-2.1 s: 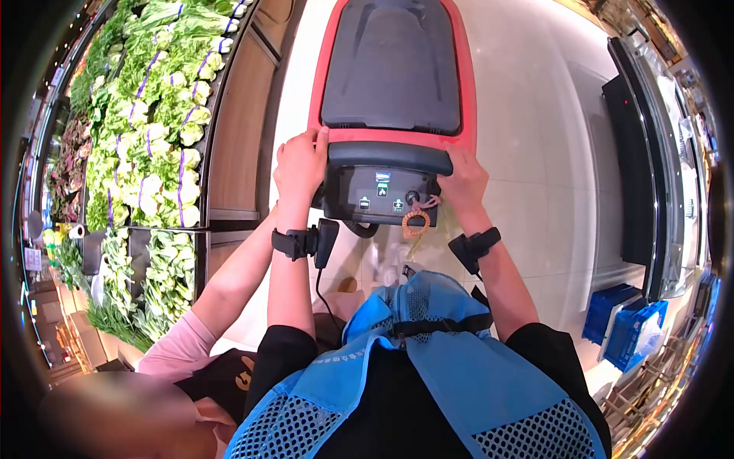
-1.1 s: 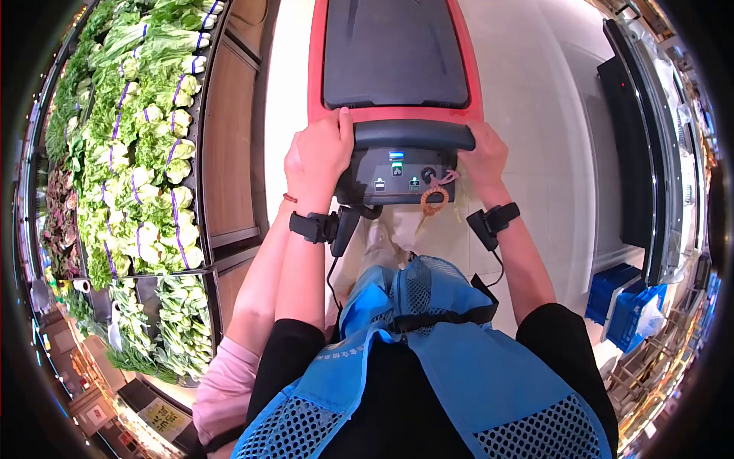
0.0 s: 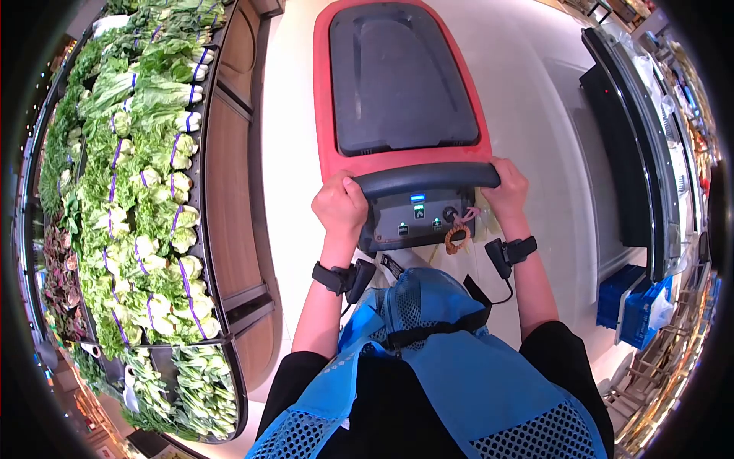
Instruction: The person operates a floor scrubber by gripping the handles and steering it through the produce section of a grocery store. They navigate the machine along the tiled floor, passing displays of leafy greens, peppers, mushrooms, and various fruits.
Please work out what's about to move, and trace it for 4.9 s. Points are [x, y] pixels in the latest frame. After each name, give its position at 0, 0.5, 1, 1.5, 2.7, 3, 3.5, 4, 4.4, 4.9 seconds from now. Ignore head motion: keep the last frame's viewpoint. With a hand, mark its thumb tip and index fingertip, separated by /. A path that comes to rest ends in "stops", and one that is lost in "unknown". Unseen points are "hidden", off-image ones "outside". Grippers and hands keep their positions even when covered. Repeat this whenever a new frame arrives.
red and gray floor scrubber: [406, 124] [387, 83] [377, 43] [371, 17] outside outside outside outside outside outside
left hand: [345, 177]/[352, 177] [330, 118]/[336, 123] [326, 57]/[331, 65] [330, 13]/[330, 21] [195, 24]/[195, 34] outside outside stops
right hand: [487, 176]/[491, 162] [464, 123]/[465, 109] [443, 66]/[442, 54] [420, 19]/[422, 13] outside outside [546, 119]/[552, 121] outside outside outside

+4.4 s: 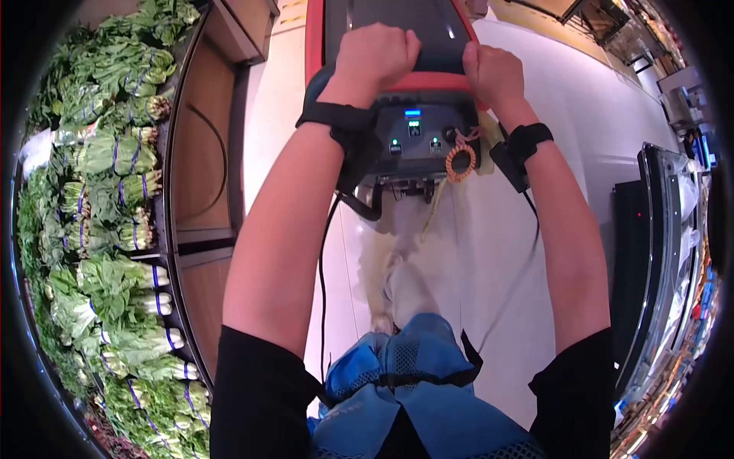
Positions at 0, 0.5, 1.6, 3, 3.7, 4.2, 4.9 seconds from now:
red and gray floor scrubber: [407, 63] [423, 56] outside outside outside outside outside
left hand: [411, 31]/[391, 50] [419, 28]/[398, 42] outside outside outside outside outside
right hand: [464, 46]/[474, 59] [468, 45]/[475, 59] outside outside outside outside outside

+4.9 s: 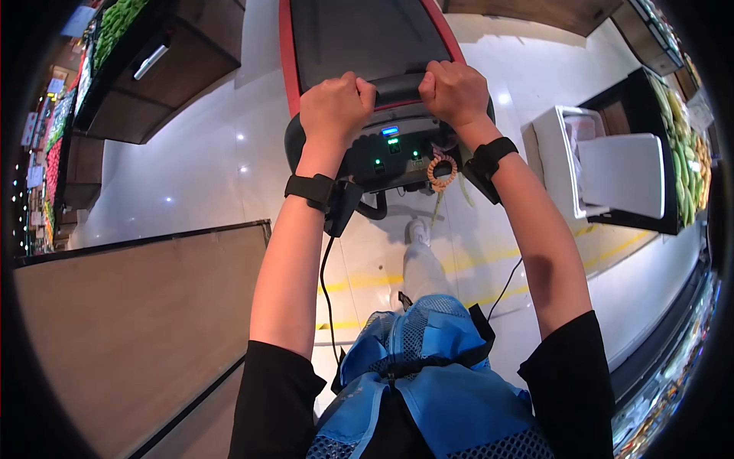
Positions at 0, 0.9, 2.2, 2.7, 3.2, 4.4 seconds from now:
red and gray floor scrubber: [378, 69] outside outside outside outside outside
left hand: [358, 80]/[350, 92] outside outside outside outside outside
right hand: [424, 74]/[437, 83] outside outside outside outside outside

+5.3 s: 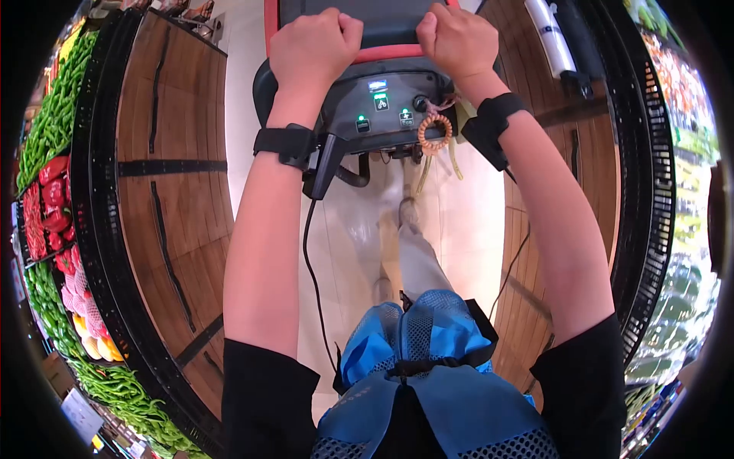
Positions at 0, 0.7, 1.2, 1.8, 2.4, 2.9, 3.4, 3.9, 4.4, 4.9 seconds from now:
red and gray floor scrubber: [373, 48] outside outside outside outside hidden hidden hidden hidden hidden
left hand: [342, 19]/[336, 27] outside outside outside outside outside unknown
right hand: [422, 11]/[436, 18] outside outside outside outside unknown

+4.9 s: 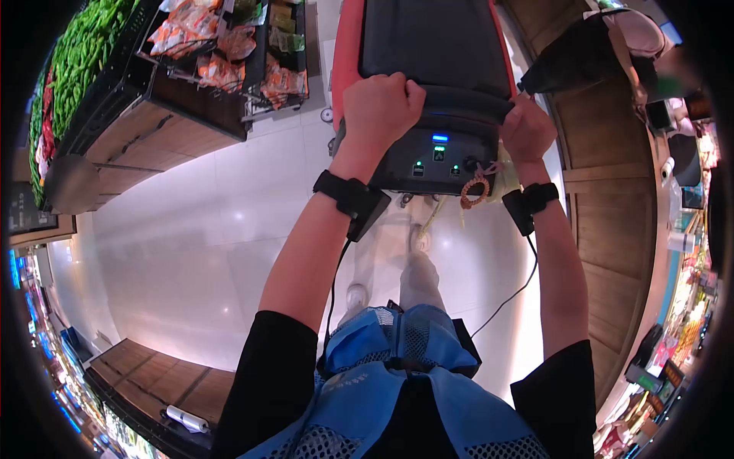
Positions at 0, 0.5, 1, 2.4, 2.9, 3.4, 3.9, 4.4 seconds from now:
red and gray floor scrubber: [434, 78] outside outside outside outside outside outside outside
left hand: [408, 84]/[399, 97] outside outside outside unknown
right hand: [514, 105]/[511, 100] outside/[498, 3] outside outside outside outside outside outside

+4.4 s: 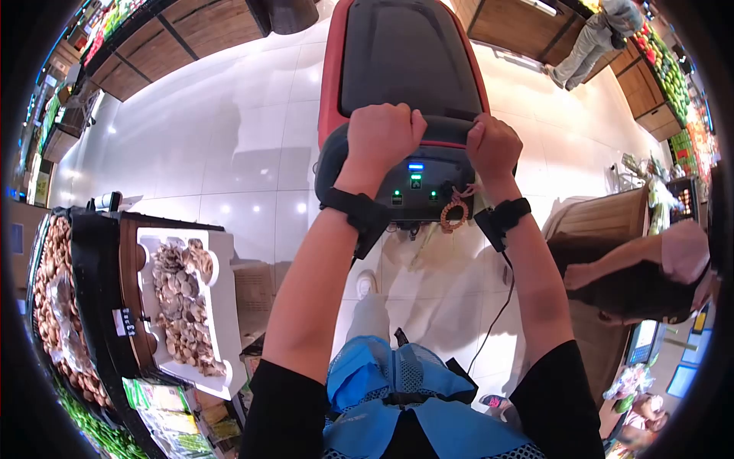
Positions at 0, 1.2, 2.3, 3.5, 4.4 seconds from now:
red and gray floor scrubber: [407, 103] outside outside outside outside
left hand: [414, 110]/[400, 125] outside outside outside outside
right hand: [477, 122]/[479, 128] outside outside outside outside

